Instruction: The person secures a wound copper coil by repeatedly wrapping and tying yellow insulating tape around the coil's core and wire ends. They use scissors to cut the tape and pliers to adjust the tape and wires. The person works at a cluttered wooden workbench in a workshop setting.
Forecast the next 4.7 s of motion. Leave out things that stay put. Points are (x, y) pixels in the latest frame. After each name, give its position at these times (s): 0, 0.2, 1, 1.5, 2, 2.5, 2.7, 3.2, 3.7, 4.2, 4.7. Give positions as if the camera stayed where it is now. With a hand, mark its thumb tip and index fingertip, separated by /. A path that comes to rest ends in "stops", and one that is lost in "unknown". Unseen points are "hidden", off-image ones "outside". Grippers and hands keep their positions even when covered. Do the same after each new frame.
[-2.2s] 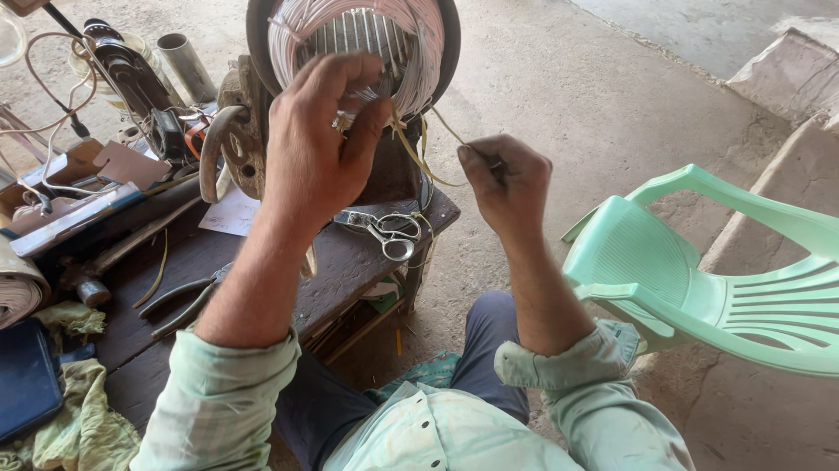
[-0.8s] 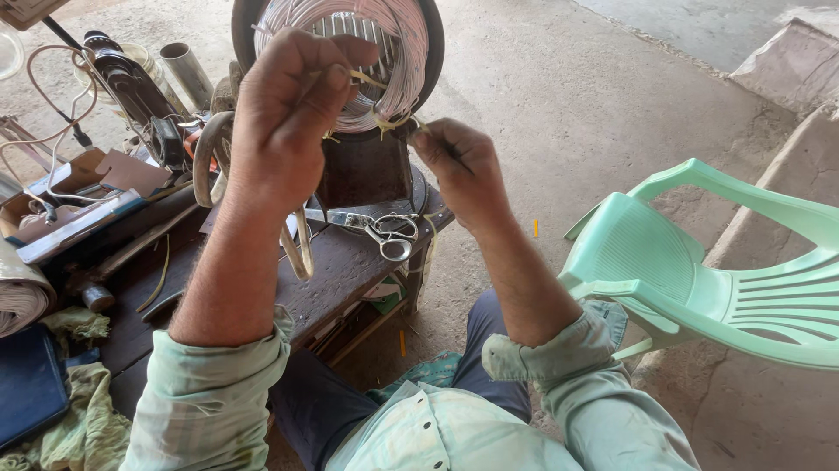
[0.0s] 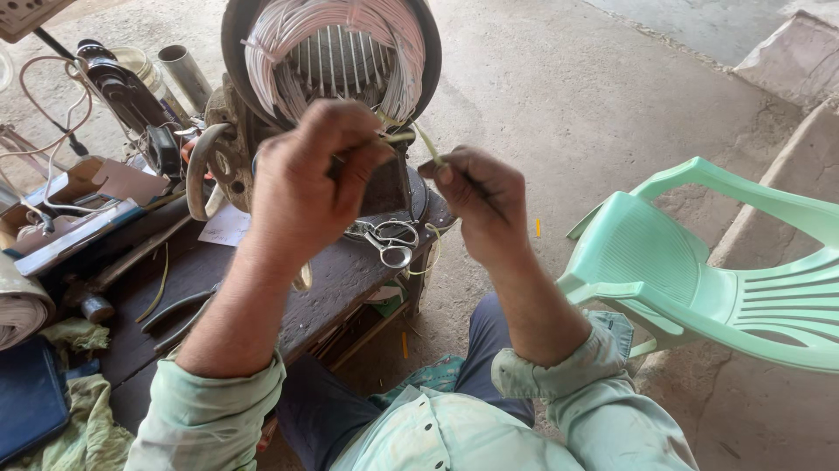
yellow insulating tape strip: (427, 144) (409, 200) (385, 230) (384, 120) (397, 249) (374, 156) (410, 234) (399, 197) (383, 135) (421, 167) (536, 184)
left hand: (378, 134)/(363, 132) (405, 170)/(392, 168) (405, 176)/(394, 177) (408, 178)/(399, 185) (397, 178)/(386, 181) (362, 178)/(362, 179) (403, 202)/(410, 190) (362, 150)/(387, 142) (419, 186)/(434, 148) (420, 176)/(416, 171) (411, 177)/(420, 136)
right hand: (440, 177)/(426, 176) (408, 220)/(407, 213) (416, 182)/(419, 177) (413, 143)/(394, 137) (435, 138)/(442, 131) (489, 90)/(472, 101) (476, 131)/(462, 135) (444, 118)/(448, 126) (449, 178)/(443, 178) (429, 189)/(421, 148) (436, 134)/(432, 132)

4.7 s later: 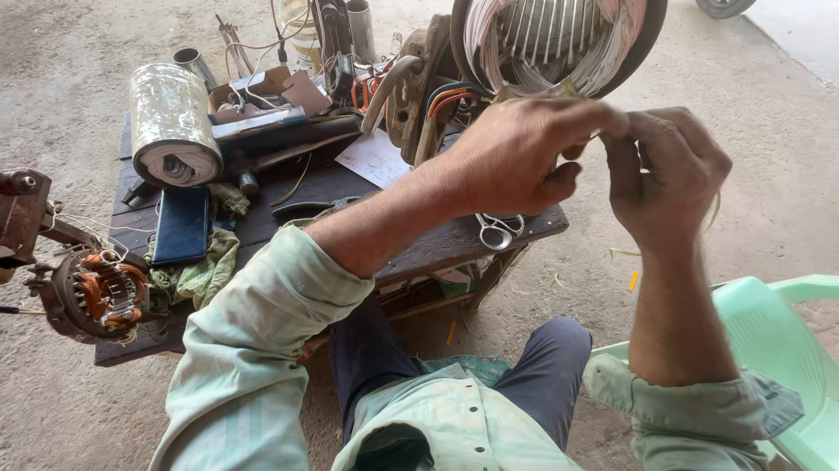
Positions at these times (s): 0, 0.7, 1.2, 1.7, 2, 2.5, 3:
yellow insulating tape strip: (714, 209) (614, 136) (603, 112) (686, 168) (607, 127) (618, 109) (591, 125)
left hand: (573, 160)/(602, 123) (581, 129)/(584, 123) (510, 77)/(505, 81) (615, 170)/(594, 157) (582, 180)/(571, 161) (572, 162)/(566, 149) (543, 220)/(532, 204)
right hand: (616, 128)/(615, 124) (638, 138)/(645, 137) (644, 112)/(638, 124) (738, 164)/(693, 180) (659, 153)/(646, 170) (654, 115)/(658, 133) (599, 241)/(601, 241)

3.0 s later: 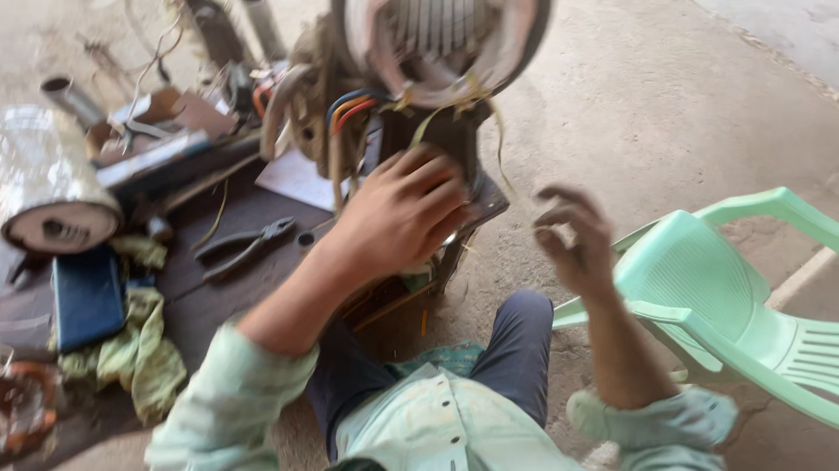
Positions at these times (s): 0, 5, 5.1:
left hand: (469, 219)/(454, 205) (453, 376)/(446, 376) (453, 375)/(445, 376)

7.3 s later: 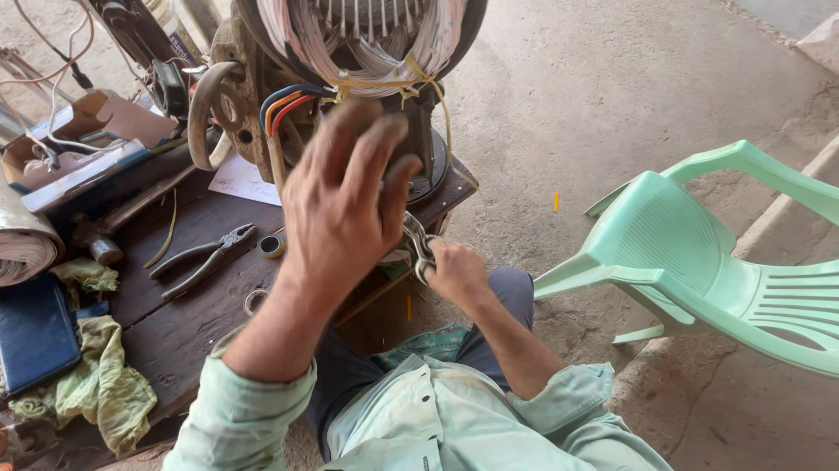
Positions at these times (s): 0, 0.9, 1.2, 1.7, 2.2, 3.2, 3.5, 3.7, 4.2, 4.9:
yellow insulating tape strip: (446, 124) (443, 143) (442, 134) (443, 113) (466, 163) (392, 231) (384, 226) (380, 225) (360, 264) (325, 327)
large metal scissors: (413, 235) (516, 273) (523, 273) (517, 263) (519, 267) (477, 190) (472, 172) (465, 172) (466, 199) (418, 205)
left hand: (409, 167)/(396, 134) (424, 106)/(452, 78) (443, 72)/(411, 50) (448, 38)/(410, 41) (429, 108)/(438, 89) (381, 165)/(399, 159) (373, 158)/(392, 156) (370, 156)/(387, 156) (363, 201)/(360, 195) (318, 304)/(315, 297)
right hand: (420, 260)/(428, 245) (540, 347)/(485, 310) (547, 348)/(495, 308) (538, 337)/(490, 303) (532, 333)/(495, 304) (525, 238)/(476, 233) (540, 199)/(480, 217) (521, 206)/(473, 220) (479, 257)/(471, 250) (433, 234)/(455, 222)

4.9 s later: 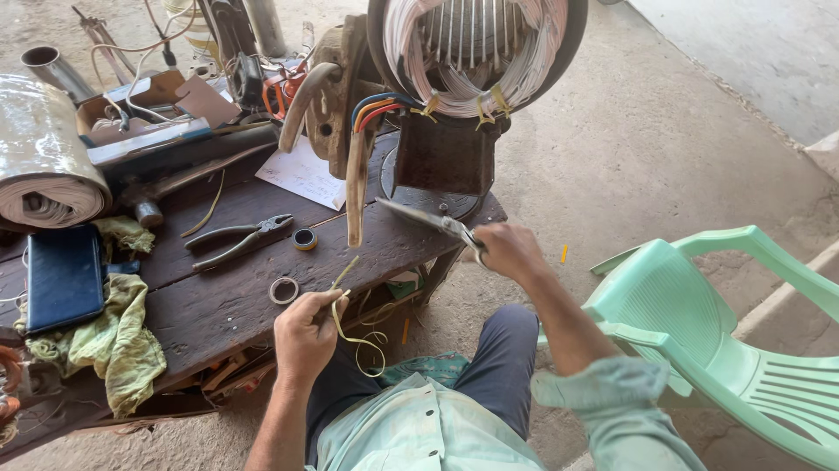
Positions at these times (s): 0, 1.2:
yellow insulating tape strip: (341, 327) (379, 256)
large metal scissors: (448, 226) (413, 198)
left hand: (341, 302)/(338, 295) (320, 263)/(313, 266)
right hand: (458, 257)/(480, 250) (435, 252)/(430, 238)

